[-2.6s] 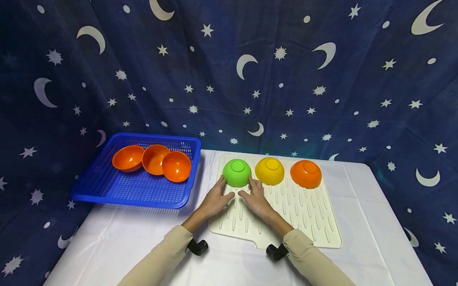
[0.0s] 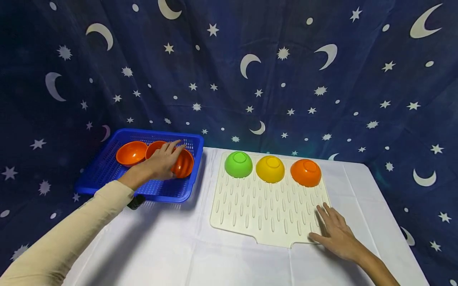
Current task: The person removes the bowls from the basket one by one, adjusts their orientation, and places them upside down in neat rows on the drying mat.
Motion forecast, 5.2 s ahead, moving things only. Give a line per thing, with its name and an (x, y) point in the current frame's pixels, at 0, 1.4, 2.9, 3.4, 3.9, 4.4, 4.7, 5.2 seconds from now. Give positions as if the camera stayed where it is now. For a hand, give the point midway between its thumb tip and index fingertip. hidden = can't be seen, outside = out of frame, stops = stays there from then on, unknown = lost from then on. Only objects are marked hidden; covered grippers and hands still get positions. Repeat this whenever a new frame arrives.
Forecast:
orange plastic bowl: (181, 164) (178, 172) (173, 170) (184, 175) (209, 180) (240, 197) (248, 205) (244, 199)
left hand: (181, 162) (173, 172) (171, 170) (183, 176) (209, 181) (239, 199) (247, 206) (243, 202)
right hand: (316, 221) (331, 229) (330, 229) (331, 228) (327, 220) (289, 217) (270, 214) (263, 204)

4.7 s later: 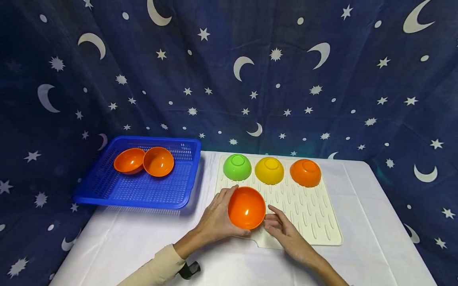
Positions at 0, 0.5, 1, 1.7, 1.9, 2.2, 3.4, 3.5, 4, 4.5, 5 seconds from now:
orange plastic bowl: (246, 208) (242, 202) (240, 194) (239, 182) (238, 183) (236, 188) (236, 203) stops
left hand: (246, 210) (241, 206) (229, 195) (227, 195) (225, 199) (223, 205) (222, 223) (219, 221) (208, 209) (198, 200) (179, 183)
right hand: (269, 216) (262, 207) (259, 202) (252, 195) (252, 199) (250, 207) (250, 224) (251, 222) (270, 218) (308, 223) (335, 235)

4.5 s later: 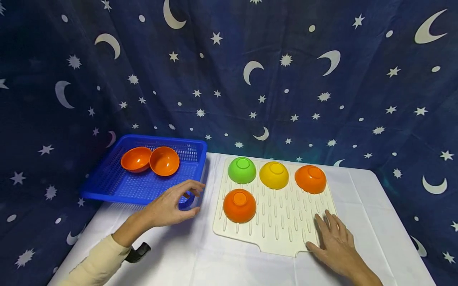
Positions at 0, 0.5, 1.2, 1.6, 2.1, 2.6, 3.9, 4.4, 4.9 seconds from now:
orange plastic bowl: (165, 161) (165, 161) (167, 162) (167, 162) (169, 166) (168, 169) (175, 169) (184, 173) (210, 180)
left hand: (203, 201) (185, 183) (173, 163) (166, 161) (167, 165) (165, 169) (173, 171) (183, 175) (208, 180)
right hand: (312, 229) (340, 243) stops

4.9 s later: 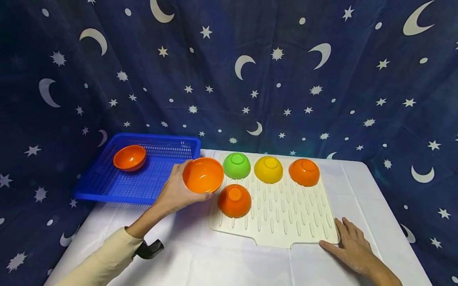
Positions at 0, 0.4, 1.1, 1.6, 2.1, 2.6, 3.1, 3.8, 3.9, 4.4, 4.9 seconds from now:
orange plastic bowl: (203, 176) (225, 183) (267, 210) (276, 192) (270, 204) stops
left hand: (202, 177) (224, 185) (265, 212) (266, 205) (271, 230) (272, 232) (250, 221) (217, 203) (212, 201) (190, 184) (172, 161)
right hand: (333, 231) (323, 221) (283, 215) (292, 205) (284, 221) (285, 223) (307, 229) (332, 236) stops

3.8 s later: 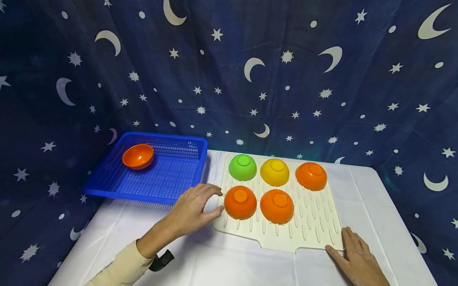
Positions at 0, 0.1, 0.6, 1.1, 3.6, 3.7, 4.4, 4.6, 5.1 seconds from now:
orange plastic bowl: (138, 156) (138, 156) (138, 156) (138, 156) hidden (142, 163) (158, 158) (161, 159) (177, 164)
left hand: (224, 204) (218, 201) (197, 184) (180, 160) unknown

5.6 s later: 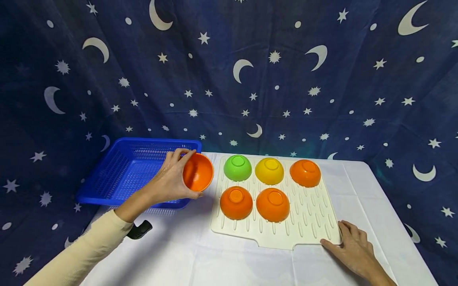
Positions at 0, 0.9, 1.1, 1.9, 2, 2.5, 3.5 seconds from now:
orange plastic bowl: (198, 172) (239, 197) (246, 203) (283, 209) (289, 208) (306, 199) hidden
left hand: (200, 173) (242, 199) (250, 204) (284, 207) (288, 205) (301, 206) unknown
right hand: (332, 231) (300, 230) (279, 232) (296, 217) (303, 214) (325, 205) unknown

